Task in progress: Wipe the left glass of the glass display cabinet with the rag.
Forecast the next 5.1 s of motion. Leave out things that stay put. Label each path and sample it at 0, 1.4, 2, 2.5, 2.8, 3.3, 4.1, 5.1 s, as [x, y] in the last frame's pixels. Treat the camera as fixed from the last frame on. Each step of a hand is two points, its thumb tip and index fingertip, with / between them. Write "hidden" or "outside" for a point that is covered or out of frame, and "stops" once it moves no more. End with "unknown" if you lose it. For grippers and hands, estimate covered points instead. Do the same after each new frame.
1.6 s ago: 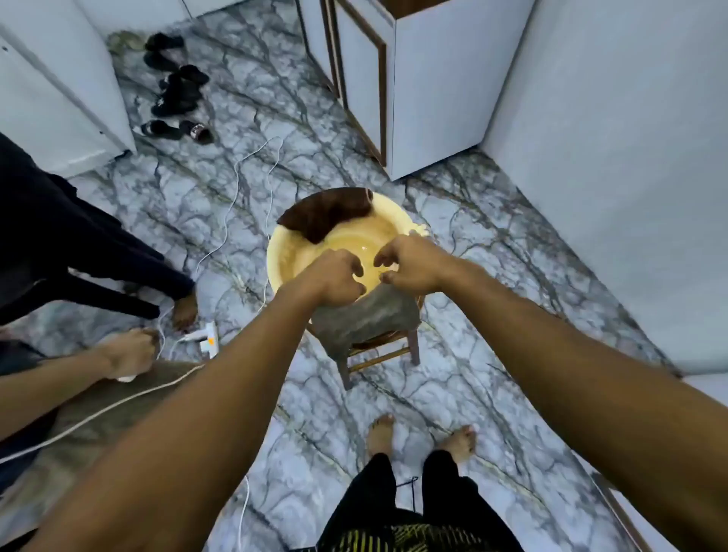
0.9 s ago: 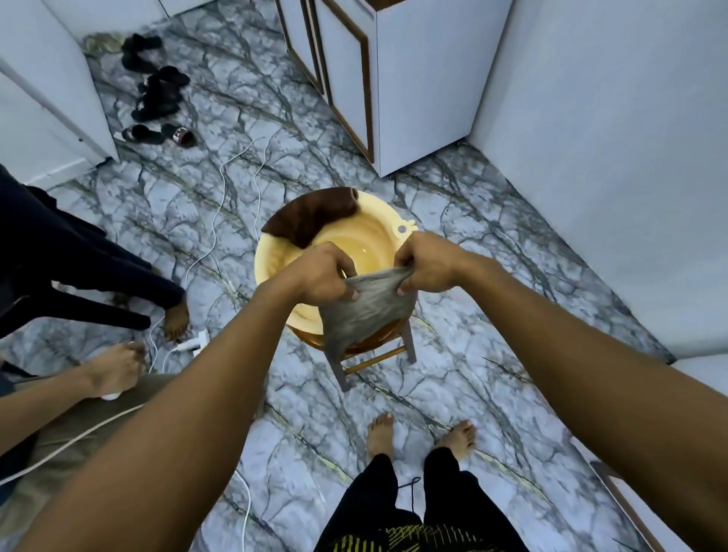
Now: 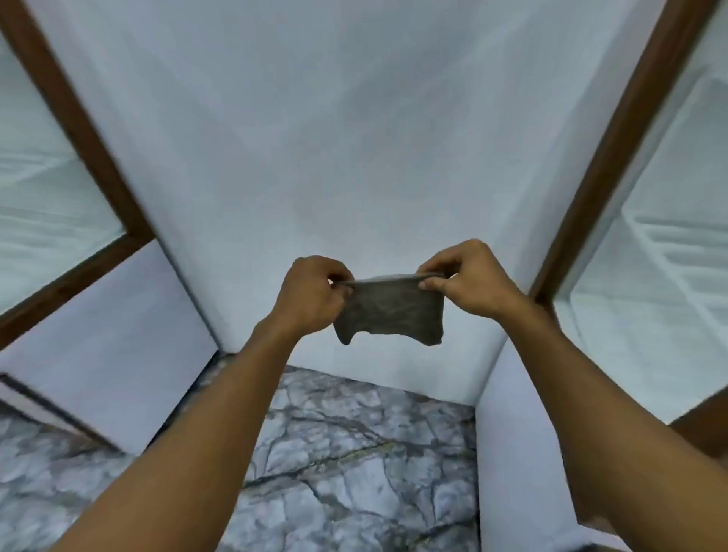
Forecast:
grey cloth rag: [390, 308] outside outside outside outside outside outside outside
left hand: [342, 285]/[353, 287] outside outside outside outside outside outside outside
right hand: [423, 282]/[417, 276] outside outside outside outside outside outside outside

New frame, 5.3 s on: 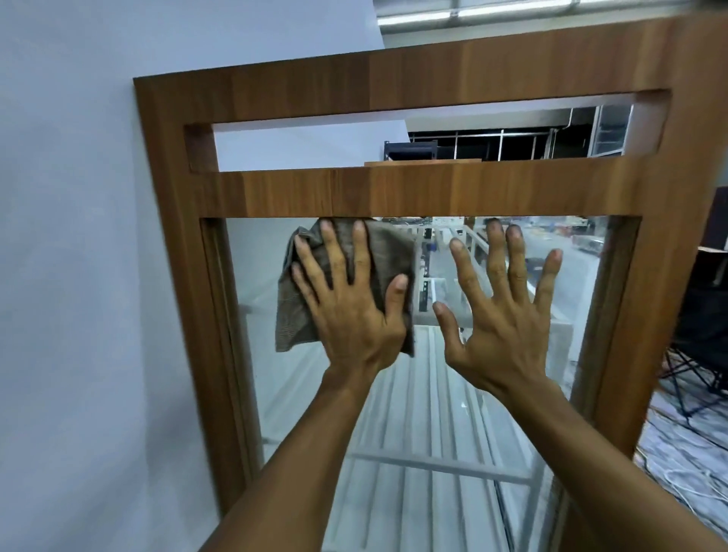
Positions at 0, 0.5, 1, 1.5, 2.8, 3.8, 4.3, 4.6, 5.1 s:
grey cloth rag: [346, 281] [342, 281] [384, 283] [429, 280] [520, 285] [545, 285] [532, 289] [539, 284] [533, 281]
left hand: [400, 268]/[351, 223] [387, 274]/[348, 223] [416, 253]/[359, 224] [472, 264]/[418, 221] [577, 268]/[529, 221] [595, 275]/[565, 220] [587, 298]/[581, 240] [607, 290]/[589, 233] [589, 287]/[583, 228]
right hand: [440, 293]/[462, 233] [443, 294]/[466, 233] [477, 291]/[501, 232] [497, 297]/[506, 236] [629, 282]/[648, 224] [637, 284]/[650, 229] [634, 289]/[651, 230] [636, 286]/[650, 231] [635, 288]/[644, 234]

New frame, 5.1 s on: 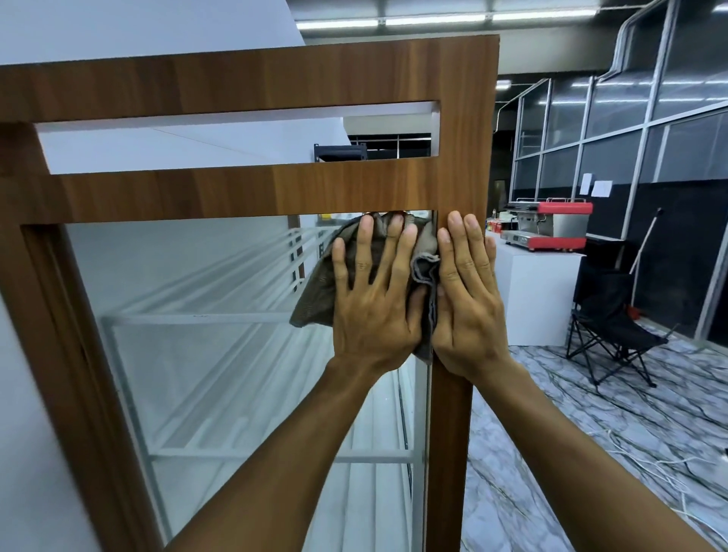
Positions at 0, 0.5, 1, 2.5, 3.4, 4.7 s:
grey cloth rag: [370, 274] [374, 275] [363, 279] [180, 306] [126, 313] [179, 321]
left hand: [418, 277]/[403, 224] [428, 283]/[422, 232] [423, 285]/[421, 238] [230, 303]/[203, 256] [170, 305]/[120, 262] [226, 316]/[199, 271]
right hand: [446, 275]/[450, 227] [446, 278]/[449, 229] [447, 277]/[448, 229] [246, 290]/[256, 239] [194, 307]/[208, 257] [255, 330]/[239, 281]

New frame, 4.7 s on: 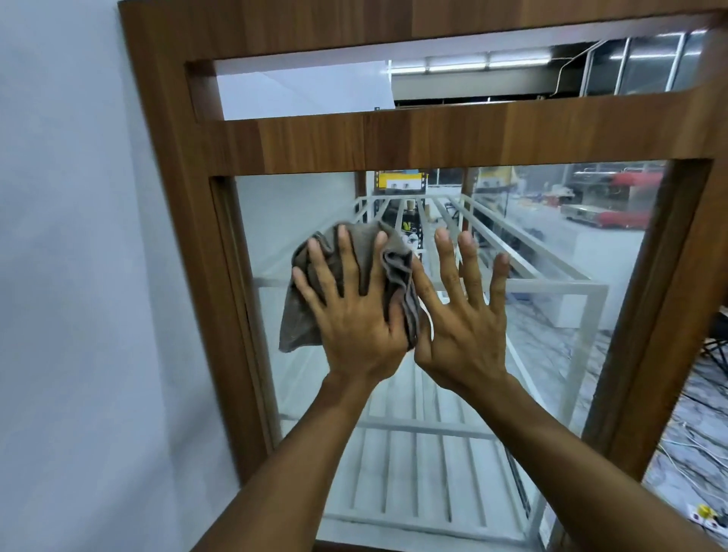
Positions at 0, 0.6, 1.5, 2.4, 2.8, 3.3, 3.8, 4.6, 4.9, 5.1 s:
grey cloth rag: [350, 283] [377, 273] [423, 284] [547, 299] [551, 297] [536, 339] [521, 329] [529, 377] [504, 351] [480, 360]
left hand: [397, 281]/[372, 231] [417, 263]/[388, 215] [478, 274]/[434, 223] [614, 304]/[596, 246] [615, 304]/[602, 244] [590, 350]/[586, 293] [581, 331]/[555, 275] [583, 375]/[564, 326] [560, 349]/[526, 302] [533, 355]/[501, 308]
right hand: [425, 297]/[418, 243] [491, 288]/[509, 235] [543, 297]/[561, 242] [666, 298]/[688, 242] [667, 300]/[689, 244] [666, 307]/[683, 255] [649, 342]/[669, 294] [638, 350]/[665, 305] [602, 346]/[654, 308] [573, 355]/[595, 318]

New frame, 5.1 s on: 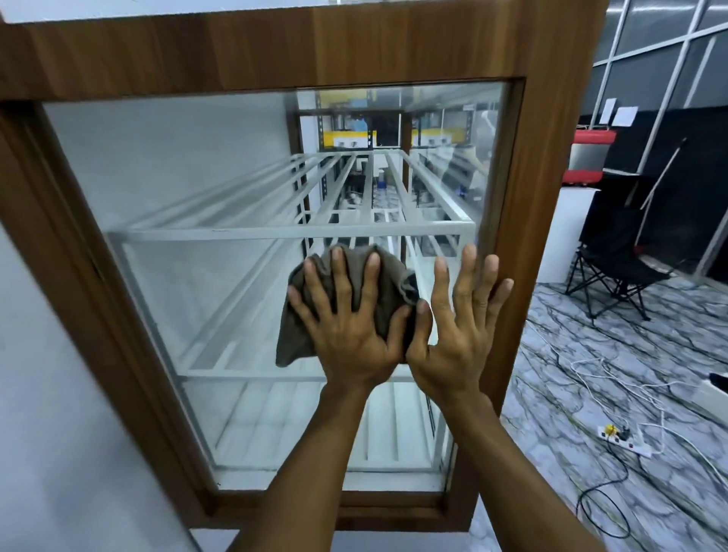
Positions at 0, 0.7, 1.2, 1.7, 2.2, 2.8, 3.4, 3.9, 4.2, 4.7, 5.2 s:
grey cloth rag: [348, 303] [307, 317] [290, 314] [255, 314] [198, 277] [234, 347] [207, 372] [233, 382] [240, 401] [221, 390] [240, 396]
left hand: [402, 295]/[365, 249] [357, 306]/[319, 263] [344, 307]/[308, 260] [308, 317]/[280, 264] [254, 272]/[202, 220] [290, 351]/[267, 301] [253, 363]/[210, 325] [279, 384]/[249, 346] [287, 402]/[261, 364] [265, 389]/[229, 349] [284, 391]/[242, 356]
right hand: [434, 292]/[451, 254] [391, 292]/[403, 249] [369, 296]/[377, 257] [340, 316]/[345, 275] [326, 282]/[332, 236] [313, 324]/[314, 284] [298, 355]/[293, 321] [303, 392]/[302, 357] [303, 394]/[301, 358] [304, 398]/[303, 358] [323, 405]/[322, 367]

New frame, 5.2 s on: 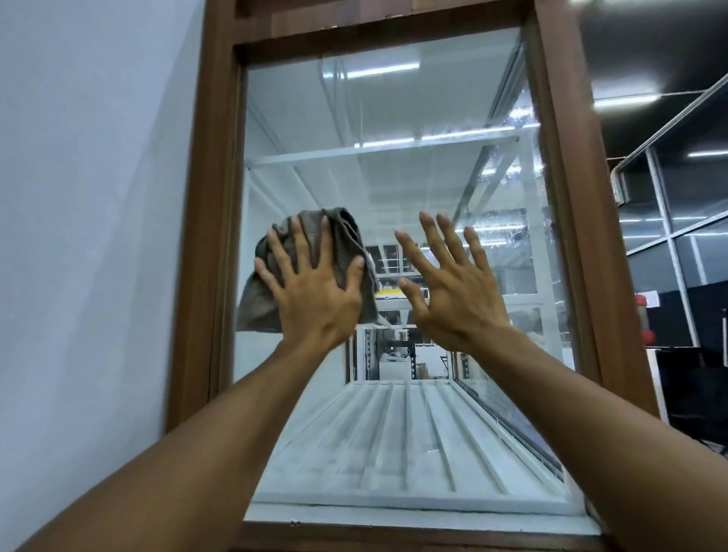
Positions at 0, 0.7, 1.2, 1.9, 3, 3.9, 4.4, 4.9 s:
grey cloth rag: [311, 273] [393, 251] [444, 260] [445, 237] [488, 297] [504, 341] [507, 366] [485, 374]
left hand: [361, 261]/[326, 218] [450, 242]/[414, 197] [503, 266]/[482, 212] [510, 232]/[476, 182] [556, 298]/[521, 242] [572, 354]/[536, 286] [573, 378]/[535, 304] [549, 382]/[502, 312]
right hand: [403, 276]/[404, 226] [483, 271]/[483, 218] [516, 278]/[513, 223] [553, 283]/[572, 218] [595, 312]/[599, 256] [603, 343]/[605, 288] [603, 355]/[610, 301] [588, 374]/[603, 314]

